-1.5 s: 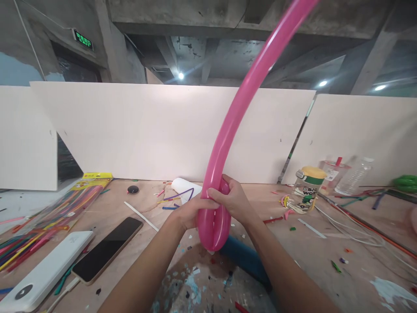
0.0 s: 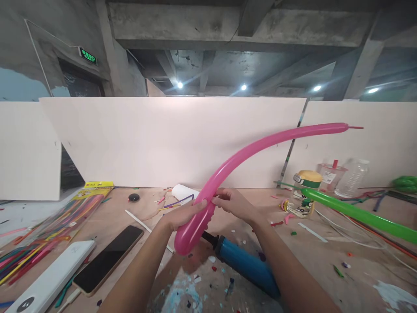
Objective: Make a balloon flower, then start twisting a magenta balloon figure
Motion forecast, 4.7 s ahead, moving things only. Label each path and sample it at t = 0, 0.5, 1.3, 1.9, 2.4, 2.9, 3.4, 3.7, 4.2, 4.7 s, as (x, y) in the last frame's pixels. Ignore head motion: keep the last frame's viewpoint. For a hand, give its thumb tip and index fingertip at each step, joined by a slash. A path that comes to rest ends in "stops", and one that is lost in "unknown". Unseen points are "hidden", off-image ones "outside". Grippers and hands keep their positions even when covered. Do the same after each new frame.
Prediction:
long magenta balloon: (229, 165) (230, 163) (240, 208) (248, 158) (239, 158) (261, 163) (264, 202) (266, 203) (303, 178) (253, 157)
left hand: (206, 200)/(213, 211) (208, 201)/(212, 208) (201, 205)/(204, 191) (206, 205)/(210, 219) (212, 208)/(229, 224) (219, 217)/(225, 211) (211, 213)/(214, 191) (218, 213)/(216, 188) (218, 215)/(220, 206) (209, 211)/(217, 226)
right hand: (213, 199)/(208, 203) (215, 191)/(212, 185) (212, 206)/(227, 211) (212, 199)/(212, 198) (216, 193)/(215, 198) (229, 208)/(220, 204) (221, 205)/(237, 212) (223, 202)/(242, 219) (224, 207)/(229, 209) (219, 200)/(219, 198)

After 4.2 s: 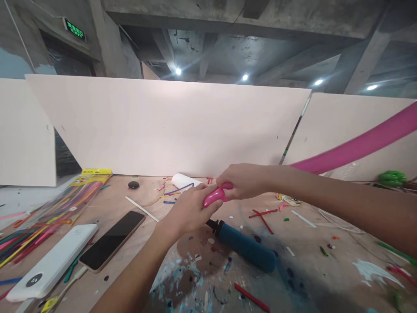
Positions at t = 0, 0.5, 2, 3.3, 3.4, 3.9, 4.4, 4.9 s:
long magenta balloon: (306, 166) (258, 145) (192, 153) (171, 141) (179, 141) (190, 142) (195, 142) (148, 135)
left hand: (221, 200)/(222, 192) (212, 197)/(219, 211) (204, 181)/(205, 174) (176, 166)/(177, 173) (181, 168)/(183, 175) (190, 171)/(198, 170) (193, 172)/(200, 170) (154, 158)/(171, 159)
right hand: (227, 193)/(231, 195) (222, 186)/(222, 184) (214, 167)/(211, 170) (212, 177)/(209, 176) (209, 178)/(207, 176) (207, 181)/(202, 178) (205, 183)/(209, 174) (190, 209)/(178, 207)

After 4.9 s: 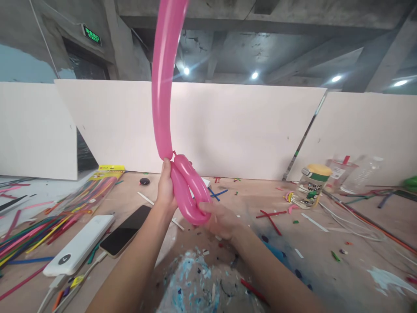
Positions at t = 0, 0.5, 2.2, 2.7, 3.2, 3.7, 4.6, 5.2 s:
long magenta balloon: (162, 135) (155, 136) (165, 134) (172, 137) (170, 137) (172, 138) (167, 136) (167, 140)
left hand: (167, 156)/(182, 158) (163, 157)/(166, 161) (178, 157)/(193, 156) (181, 159)/(193, 159) (182, 160)/(187, 160) (184, 161)/(187, 162) (179, 159)/(196, 162) (180, 160)/(198, 163)

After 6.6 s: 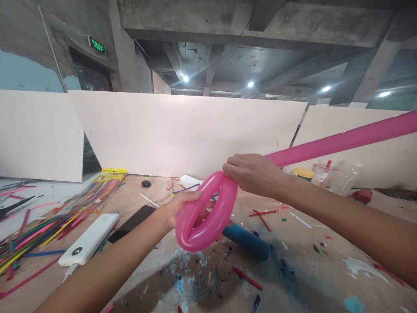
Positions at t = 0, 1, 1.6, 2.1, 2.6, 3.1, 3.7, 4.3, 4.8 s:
long magenta balloon: (277, 159) (220, 180) (240, 212) (231, 220) (212, 170) (221, 225) (222, 227) (227, 225) (222, 235)
left hand: (205, 193)/(218, 188) (217, 184)/(206, 164) (219, 180)/(221, 186) (224, 191)/(220, 178) (210, 179)/(213, 183) (212, 185)/(210, 192) (238, 244)/(225, 240) (246, 241)/(234, 245) (224, 198)/(233, 209)
right hand: (236, 172)/(231, 179) (238, 172)/(240, 179) (222, 187)/(221, 191) (221, 182)/(223, 187) (213, 191)/(214, 192) (213, 188)/(220, 175) (234, 135)/(224, 156) (243, 135)/(230, 150) (239, 139)/(229, 154)

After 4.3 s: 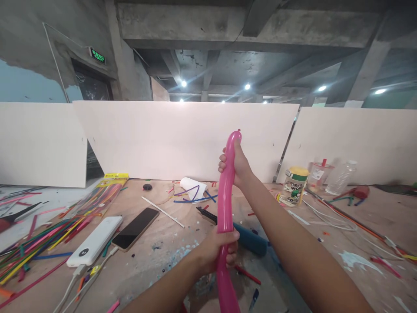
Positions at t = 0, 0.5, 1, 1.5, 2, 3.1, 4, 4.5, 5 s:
long magenta balloon: (225, 222) (220, 232) (217, 242) (217, 247) (218, 243) (250, 193) (228, 151) (207, 151) (200, 146)
left hand: (242, 235)/(232, 241) (222, 197)/(230, 207) (221, 202)/(225, 222) (223, 206)/(226, 225) (219, 186)/(223, 205) (190, 170)/(189, 170) (211, 172)/(212, 178) (203, 168)/(207, 169) (202, 168)/(208, 170)
right hand: (237, 137)/(226, 152) (233, 142)/(225, 156) (226, 146)/(226, 160) (225, 151)/(228, 163) (221, 152)/(216, 165) (183, 188)/(190, 201) (226, 161)/(219, 167) unknown

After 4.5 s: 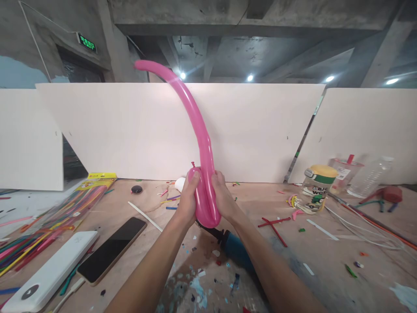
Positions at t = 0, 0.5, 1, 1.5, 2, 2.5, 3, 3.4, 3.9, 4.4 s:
long magenta balloon: (205, 146) (194, 139) (200, 146) (248, 145) (218, 135) (213, 140) (201, 158) (215, 153) (203, 156) (210, 158)
left hand: (198, 170)/(205, 171) (197, 171)/(206, 173) (204, 179)/(207, 179) (219, 191)/(214, 170) (214, 178)/(218, 173) (210, 183)/(222, 184) (197, 184)/(222, 204) (230, 208)/(224, 178) (212, 190)/(217, 174) (208, 187)/(211, 180)

